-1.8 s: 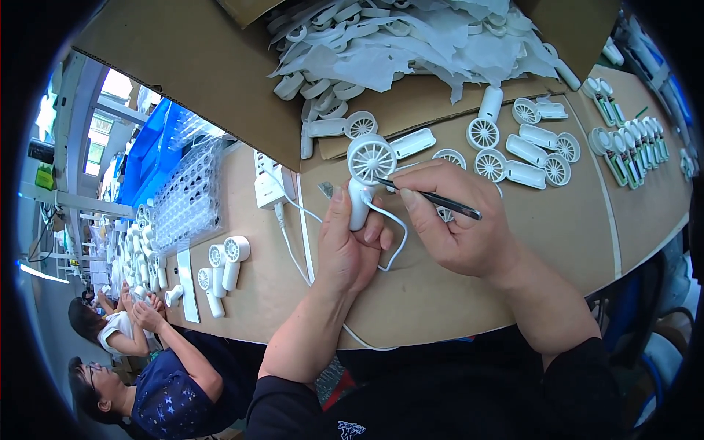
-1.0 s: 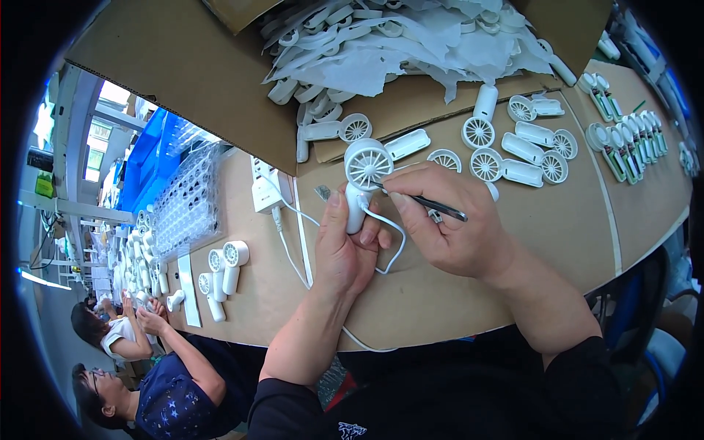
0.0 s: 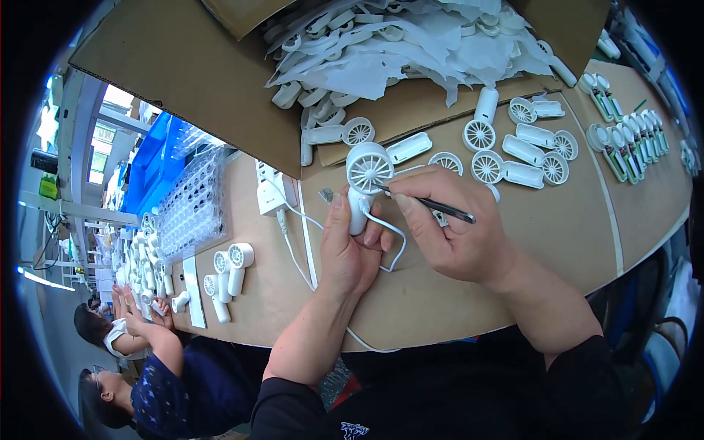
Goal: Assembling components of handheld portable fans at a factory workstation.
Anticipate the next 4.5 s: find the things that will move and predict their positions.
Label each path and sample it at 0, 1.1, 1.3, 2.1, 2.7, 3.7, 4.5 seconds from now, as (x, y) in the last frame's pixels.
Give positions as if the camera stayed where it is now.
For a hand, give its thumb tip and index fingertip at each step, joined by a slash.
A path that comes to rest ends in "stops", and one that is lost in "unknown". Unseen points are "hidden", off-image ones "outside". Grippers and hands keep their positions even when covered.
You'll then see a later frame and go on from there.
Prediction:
white handheld fan: (363, 188) (360, 189) (362, 188) (350, 188) (356, 187) (395, 213) (396, 212)
blue tweezers: (429, 203) (426, 217) (430, 213) (465, 187) (455, 158) (433, 177) (429, 174)
white charging cable: (403, 240) (394, 243) (396, 242) (378, 245) (394, 237) (313, 255) (313, 260)
left hand: (335, 196)/(364, 183) (334, 195)/(363, 184) (333, 193)/(362, 184) (326, 194)/(355, 184) (326, 193)/(353, 180) (394, 230)/(386, 203) (394, 227)/(394, 210)
right hand: (408, 206)/(396, 193) (404, 218)/(388, 204) (403, 219)/(387, 204) (438, 191)/(429, 179) (445, 158)/(433, 146) (413, 179)/(398, 155) (413, 181)/(397, 160)

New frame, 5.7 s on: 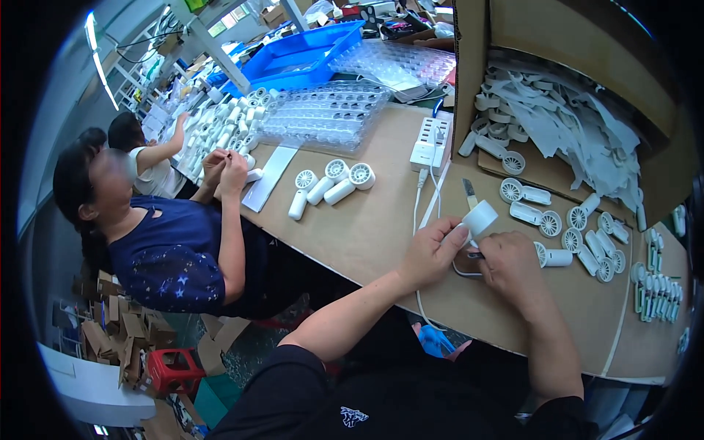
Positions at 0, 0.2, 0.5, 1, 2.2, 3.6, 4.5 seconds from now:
white handheld fan: (473, 223) (470, 223) (468, 220) (471, 221) (446, 198) (292, 174) (292, 174)
blue tweezers: (475, 254) (469, 252) (468, 245) (468, 244) (462, 260) hidden (465, 233)
white charging cable: (460, 272) (457, 272) (457, 270) (457, 269) (447, 267) (482, 247) (453, 260)
left hand: (464, 232)/(469, 231) (459, 227)/(464, 229) (457, 221)/(464, 227) (456, 217)/(463, 230) (432, 192)/(434, 207) (456, 251)/(461, 237) (453, 274)/(463, 266)
right hand: (481, 259)/(487, 252) (478, 256)/(483, 250) (475, 250)/(484, 247) (473, 249)/(483, 246) (467, 252)/(474, 248) (520, 210)/(520, 203) (533, 246)/(537, 227)

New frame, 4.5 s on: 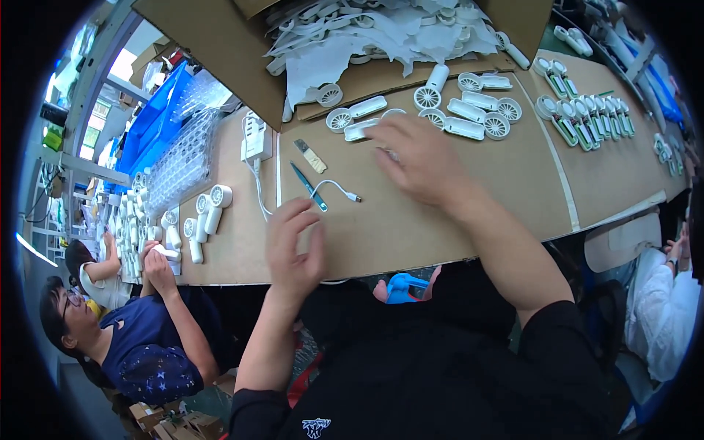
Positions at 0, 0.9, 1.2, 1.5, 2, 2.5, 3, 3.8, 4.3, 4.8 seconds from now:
left hand: (317, 228)/(315, 217) (369, 204)/(362, 183) (375, 206)/(367, 182) (381, 218)/(380, 195) (379, 221)/(382, 203) (380, 220)/(377, 195) (381, 213)/(363, 175) (391, 210)/(371, 185) stops
right hand: (378, 153)/(367, 133) (403, 211)/(387, 188) (408, 207)/(391, 184) (418, 198)/(402, 178) (417, 203)/(399, 187) (416, 204)/(399, 187) (407, 211)/(401, 185) (413, 218)/(402, 190) (415, 216)/(399, 190) (417, 214)/(404, 186)

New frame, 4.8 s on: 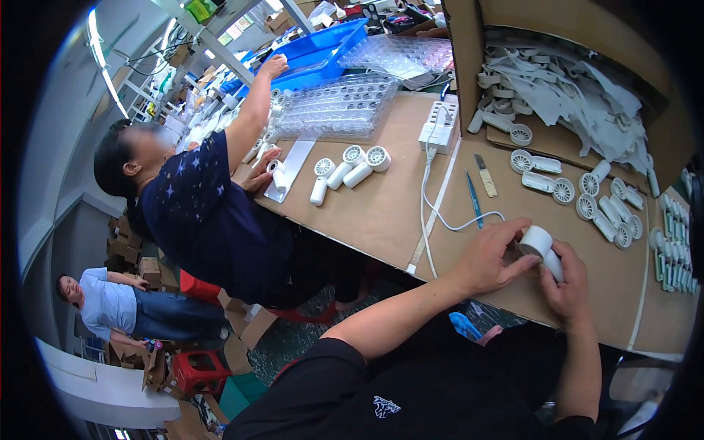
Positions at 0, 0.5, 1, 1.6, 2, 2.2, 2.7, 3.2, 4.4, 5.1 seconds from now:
white charging cable: (464, 227) (464, 227) (464, 227) (419, 251) (406, 249) stops
white handheld fan: (542, 250) (525, 231) (381, 159) (374, 157) stops
white fan shell half: (595, 217) (595, 217) (595, 217) (596, 212) (552, 245) (541, 253) (535, 250) (541, 267) (617, 265) (557, 279)
fan half with battery and circuit board: (657, 252) (657, 252) (657, 252) (657, 252) (657, 252) (657, 252) (651, 266) (576, 248) (583, 261) (549, 288)
left hand: (531, 261)/(527, 225) (533, 251)/(520, 203) (385, 170)/(372, 146) (434, 247)/(428, 250) (498, 256)/(503, 240) (527, 269)/(534, 240) (523, 272)/(530, 248) (521, 284)/(535, 261) (566, 278)/(583, 249) (532, 292)/(547, 250)
right hand: (542, 272)/(545, 245) (538, 274)/(547, 240) (546, 256)/(547, 237) (574, 234)/(581, 210) (564, 240)/(571, 217) (607, 243)/(616, 227) (645, 285)/(654, 271) (565, 287)/(577, 261) (616, 281)/(625, 269) (565, 296)/(569, 278)

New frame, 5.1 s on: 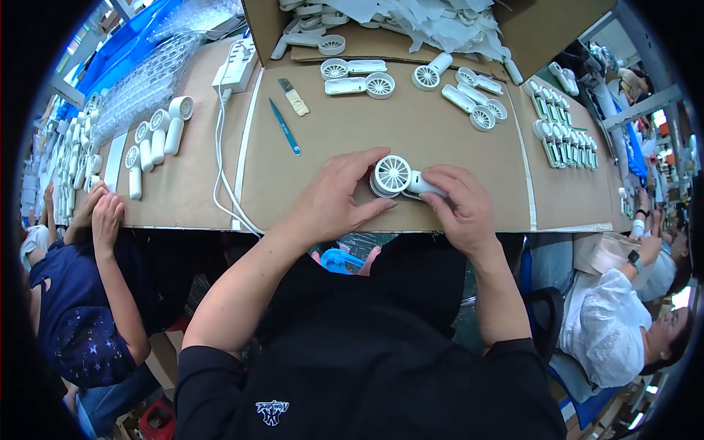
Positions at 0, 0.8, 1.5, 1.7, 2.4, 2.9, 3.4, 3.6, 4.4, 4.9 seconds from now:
white fan shell half: (410, 180) (407, 183) (408, 186) (407, 188) (406, 189) (406, 188) (406, 189) (404, 185) (403, 189) (401, 202)
fan half with battery and circuit board: (405, 192) (406, 190) (407, 190) (406, 190) (405, 191) (405, 190) (404, 192) (402, 188) (402, 193) (402, 209)
left hand: (386, 203)/(387, 153) (386, 200)/(385, 162) (390, 204)/(390, 167) (388, 206)/(389, 168) (383, 208)/(387, 169) stops
right hand: (430, 196)/(426, 176) (426, 197)/(419, 177) (427, 202)/(418, 182) (426, 203)/(416, 183) (423, 204)/(415, 184) (423, 205)/(416, 185) (409, 209)/(406, 182) (409, 193)/(411, 173) (458, 147)/(451, 165) (418, 216)/(419, 195)

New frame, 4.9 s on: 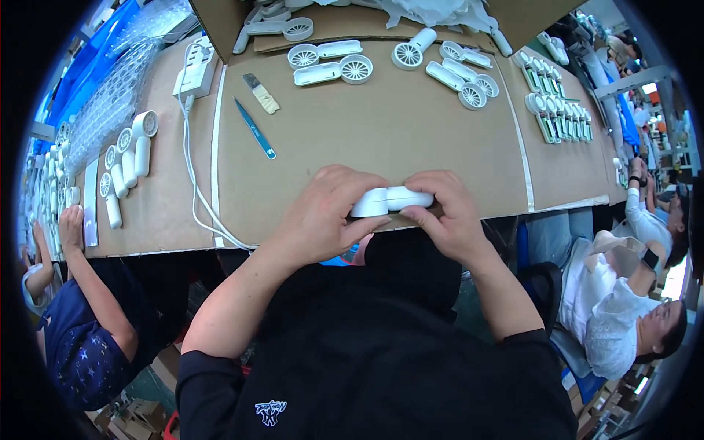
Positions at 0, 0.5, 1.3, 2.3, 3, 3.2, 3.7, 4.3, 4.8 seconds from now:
white fan shell half: (389, 196) (388, 195) (341, 267) (391, 202) (391, 209) (383, 200) (384, 203) (400, 280) (396, 274)
fan half with battery and circuit board: (391, 206) (389, 204) (334, 273) (390, 212) (390, 218) (383, 212) (385, 212) (391, 291) (389, 285)
left hand: (378, 218)/(385, 187) (382, 211)/(382, 184) (327, 216)/(341, 238) (376, 222)/(384, 195) (374, 224)/(386, 196) (375, 227)/(374, 192) (372, 223)/(372, 196) (387, 292)/(382, 268) outside/(440, 412)
right hand: (409, 208)/(408, 186) (404, 201)/(399, 182) (346, 266)/(320, 275) (404, 222)/(397, 191) (398, 227)/(394, 203) (404, 222)/(402, 197) (398, 208)/(397, 187) (456, 220)/(427, 272) outside/(370, 413)

